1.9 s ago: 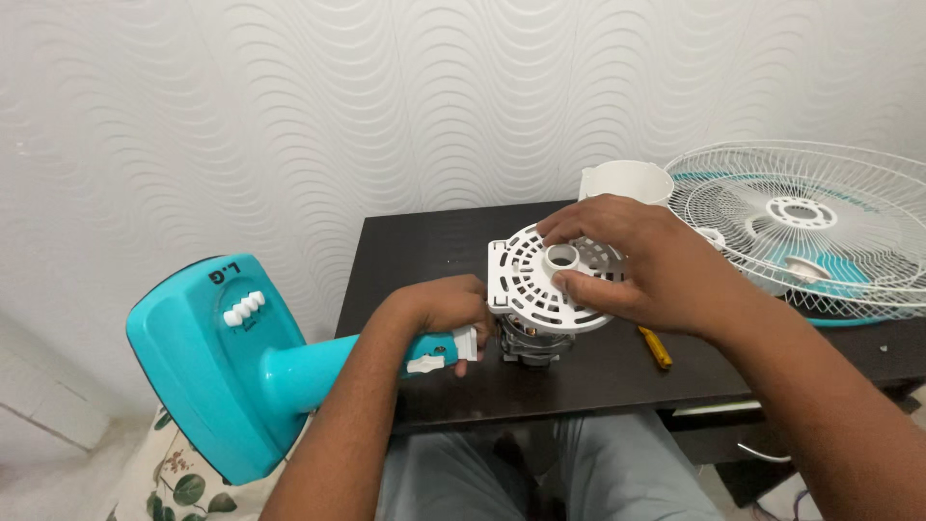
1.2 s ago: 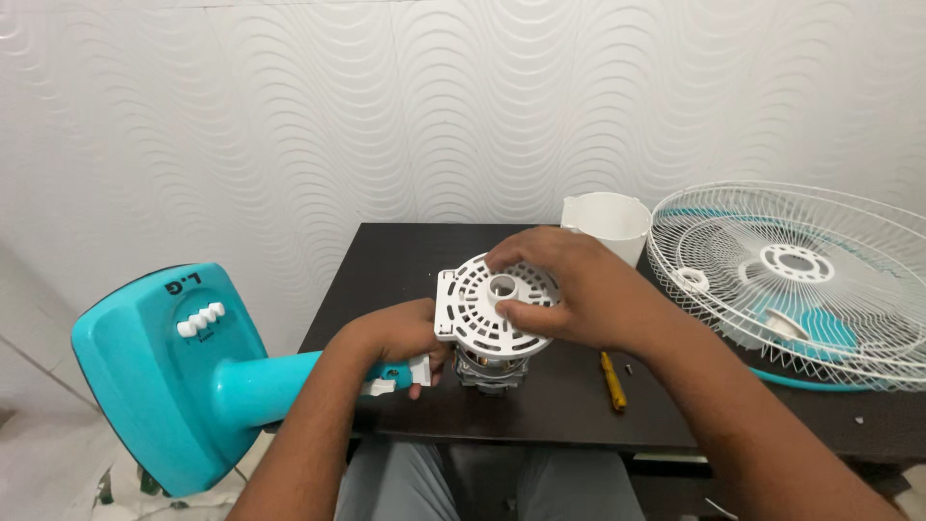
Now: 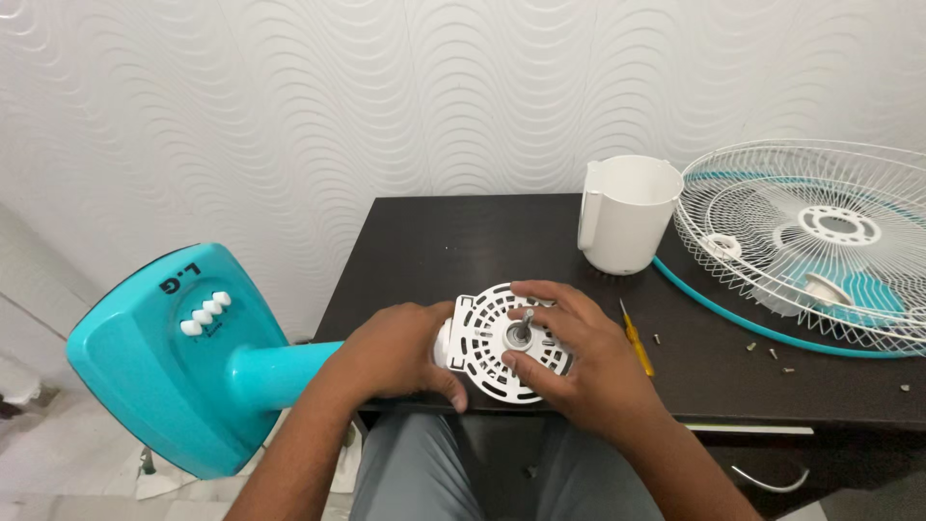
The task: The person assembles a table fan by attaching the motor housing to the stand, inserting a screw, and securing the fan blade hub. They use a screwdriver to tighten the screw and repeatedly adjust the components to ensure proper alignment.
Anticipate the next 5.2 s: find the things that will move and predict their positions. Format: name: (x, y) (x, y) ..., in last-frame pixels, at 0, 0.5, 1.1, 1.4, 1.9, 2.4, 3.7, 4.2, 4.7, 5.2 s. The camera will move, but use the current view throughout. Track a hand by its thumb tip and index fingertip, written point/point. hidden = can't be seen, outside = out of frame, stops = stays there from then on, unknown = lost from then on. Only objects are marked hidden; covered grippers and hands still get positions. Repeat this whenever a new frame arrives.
teal fan stand with motor: (268, 376) (268, 370) (276, 367) stops
left hand: (461, 412)/(452, 328) (480, 315)/(470, 337) (495, 333)/(473, 339) (497, 331)/(472, 339) (498, 343)/(469, 349) (504, 343)/(470, 345) (502, 346)/(465, 359) (500, 348)/(463, 361) (505, 346)/(471, 353) (507, 344)/(471, 351)
right hand: (507, 361)/(516, 319) (507, 361)/(511, 314) (513, 353)/(517, 312) (511, 354)/(515, 312) (512, 357)/(516, 313) (513, 358)/(518, 315) (514, 361)/(523, 316) (514, 365)/(523, 320) (547, 348)/(559, 298) (659, 341)/(661, 331)

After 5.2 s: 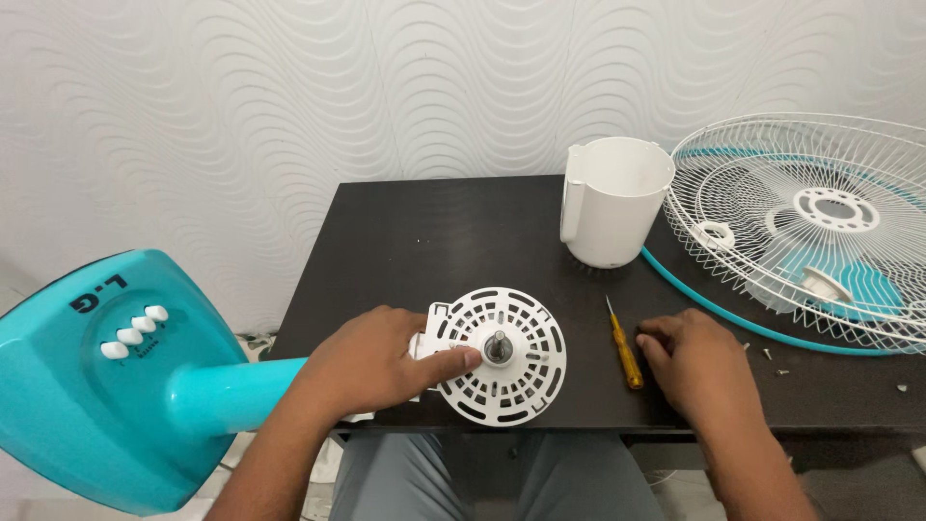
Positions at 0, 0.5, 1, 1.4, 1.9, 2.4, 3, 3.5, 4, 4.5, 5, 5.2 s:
small metal screw: hidden hidden hidden hidden (543, 354) (533, 361) (539, 369) (533, 371) (527, 368) (539, 377) (540, 368) (537, 368)
left hand: (482, 363)/(442, 367) (477, 361)/(439, 370) (479, 356)/(442, 368) (477, 363)/(440, 369) (483, 371)/(448, 372) (489, 370)/(449, 372) (442, 298)/(407, 376) (451, 304)/(406, 380) (457, 307)/(414, 378) (458, 305)/(431, 365) (461, 306)/(424, 364) (457, 303)/(423, 363)
right hand: (643, 342)/(645, 331) (655, 307)/(656, 303) (589, 335)/(584, 316) (560, 342)/(563, 335) (547, 368)/(549, 349) (542, 377)/(547, 359) (551, 390)/(551, 360) (542, 393)/(548, 368) (534, 387)/(538, 363) (546, 387)/(552, 381) (545, 372)/(559, 327) (541, 371)/(552, 327)

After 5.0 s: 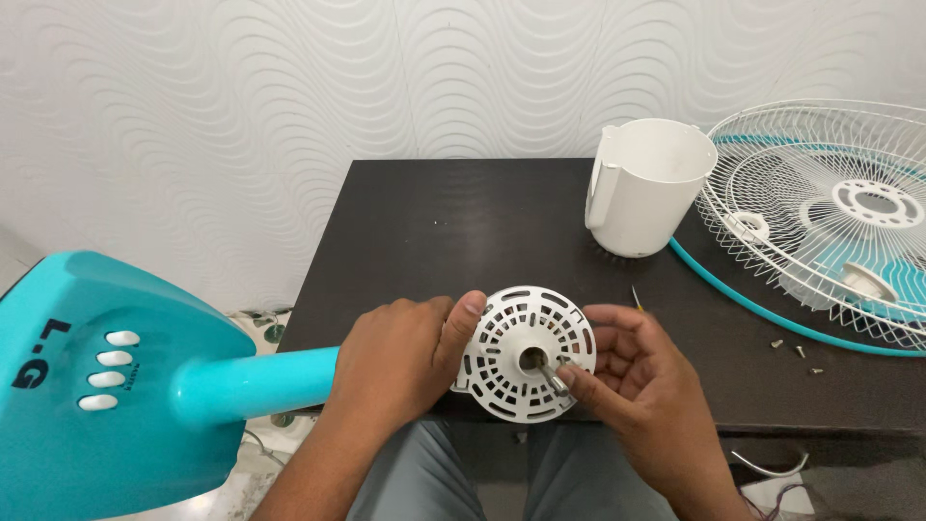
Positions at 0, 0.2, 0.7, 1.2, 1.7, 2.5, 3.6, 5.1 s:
teal fan stand with motor: (221, 389) (219, 390) (221, 384) (225, 380) (229, 374) (255, 351) (237, 369) (235, 364)
left hand: (479, 294)/(436, 354) (475, 292)/(435, 353) (476, 292)/(435, 349) (475, 290)/(435, 351) (492, 306)/(437, 338) (529, 362)/(518, 308) (534, 354)/(508, 336) (525, 373)/(519, 358)
right hand: (565, 367)/(580, 319) (563, 367)/(573, 319) (558, 371)/(562, 346) (561, 368)/(584, 316) (565, 349)/(595, 317) (572, 358)/(583, 323) (571, 366)/(602, 310) (559, 377)/(564, 363)

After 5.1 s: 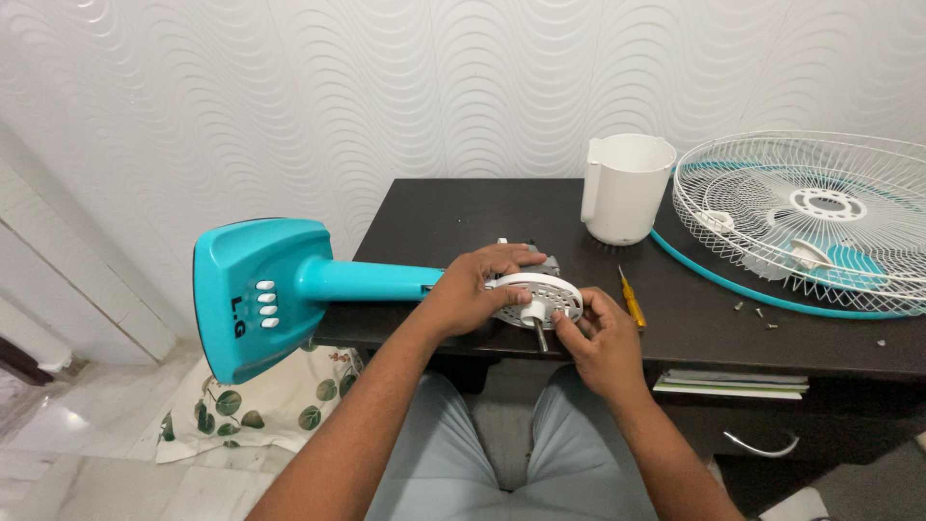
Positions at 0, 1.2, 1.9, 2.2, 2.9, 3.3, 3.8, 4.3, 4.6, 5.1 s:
teal fan stand with motor: (333, 281) (329, 293) (334, 288) (322, 286) (295, 322) (284, 266) (264, 260) stops
white slotted round motor cover: (535, 301) (525, 321) (522, 330) (512, 328) (506, 331) (513, 333) (521, 336) (525, 335) (527, 336) (530, 328)
left hand: (528, 300)/(524, 291) (511, 304)/(490, 264) (478, 324)/(500, 273) (451, 341)/(494, 269) (446, 339)/(464, 275) (439, 285)/(474, 231) (437, 274)/(470, 221) (445, 274)/(476, 222) (447, 275)/(478, 222) (452, 279)/(481, 223)
right hand: (556, 314)/(561, 307) (551, 333)/(556, 320) (548, 341)/(553, 325) (539, 339)/(544, 326) (539, 340)/(545, 321) (553, 347)/(565, 320) (556, 340)/(575, 317) (562, 343)/(583, 317) (562, 342)/(583, 317) (569, 336)/(586, 314)

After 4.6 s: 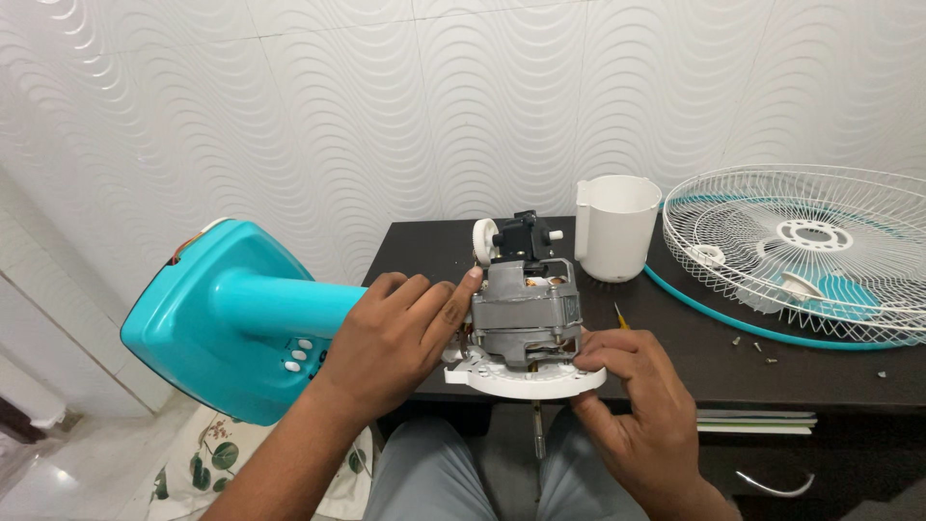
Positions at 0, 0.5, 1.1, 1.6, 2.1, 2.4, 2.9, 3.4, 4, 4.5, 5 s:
teal fan stand with motor: (263, 307) (259, 311) (300, 362) (314, 386) stops
white slotted round motor cover: (530, 379) (532, 371) (537, 338) (531, 332) (533, 331) stops
yellow screwdriver: (621, 318) (621, 318) (621, 318) (621, 318) (624, 325) (626, 329) (629, 334) (610, 364) (590, 362) stops
left hand: (447, 319)/(476, 267) (452, 323)/(479, 268) (469, 358)/(485, 293) (487, 397)/(485, 317) (516, 350)/(476, 314) (517, 344)/(479, 317) (518, 343)/(480, 318) (517, 342)/(481, 315) (518, 347)/(482, 317) (495, 384)/(485, 313) (510, 356)/(481, 312)
right hand: (565, 384)/(585, 359) (572, 378)/(588, 355) (564, 333)/(579, 301) (554, 330)/(567, 315) (558, 331)/(571, 314) (556, 331)/(573, 310) (616, 343)/(634, 324) (603, 357)/(606, 339) (590, 356)/(595, 344) (590, 359)/(596, 339) (593, 353)/(596, 349)

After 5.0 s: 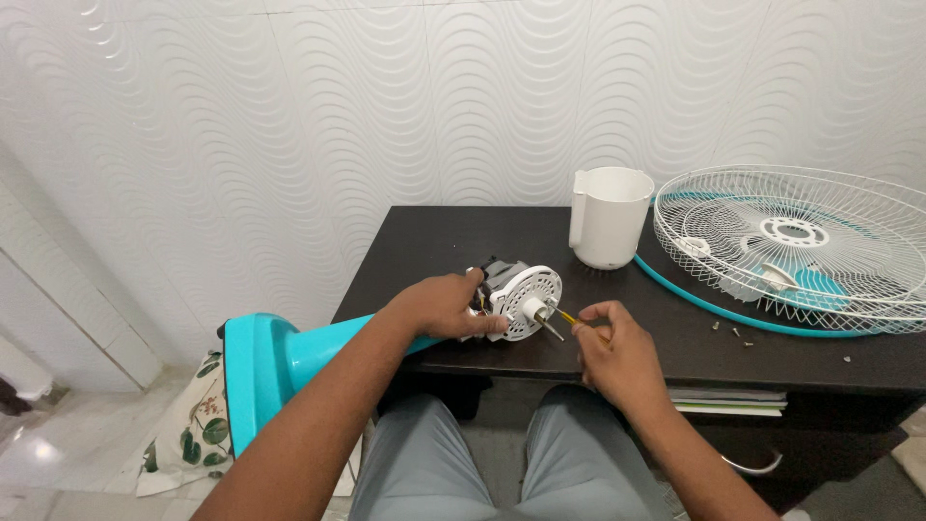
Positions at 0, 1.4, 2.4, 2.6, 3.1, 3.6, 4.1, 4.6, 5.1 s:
teal fan stand with motor: (318, 353) (317, 357) (320, 355) (318, 355) (320, 352) (318, 350) (315, 339) (325, 314) (299, 334)
yellow screwdriver: (576, 323) (581, 320) (575, 315) (586, 321) (568, 314) (567, 313) (613, 315) (634, 326) (634, 326)
left hand: (501, 331)/(474, 290) (501, 303)/(472, 292) (496, 338)/(473, 289) (496, 340)/(475, 286) (495, 338)/(474, 286) (495, 337)/(475, 284) (469, 344)/(480, 279) (462, 342)/(494, 302) (462, 335)/(483, 321)
right hand: (580, 328)/(583, 325) (574, 328)/(579, 307) (580, 311)/(576, 325) (578, 319)/(584, 310) (574, 319)/(573, 325) (570, 307)/(568, 317) (615, 319)/(619, 306) (580, 322)/(581, 265) (541, 301)/(530, 292)

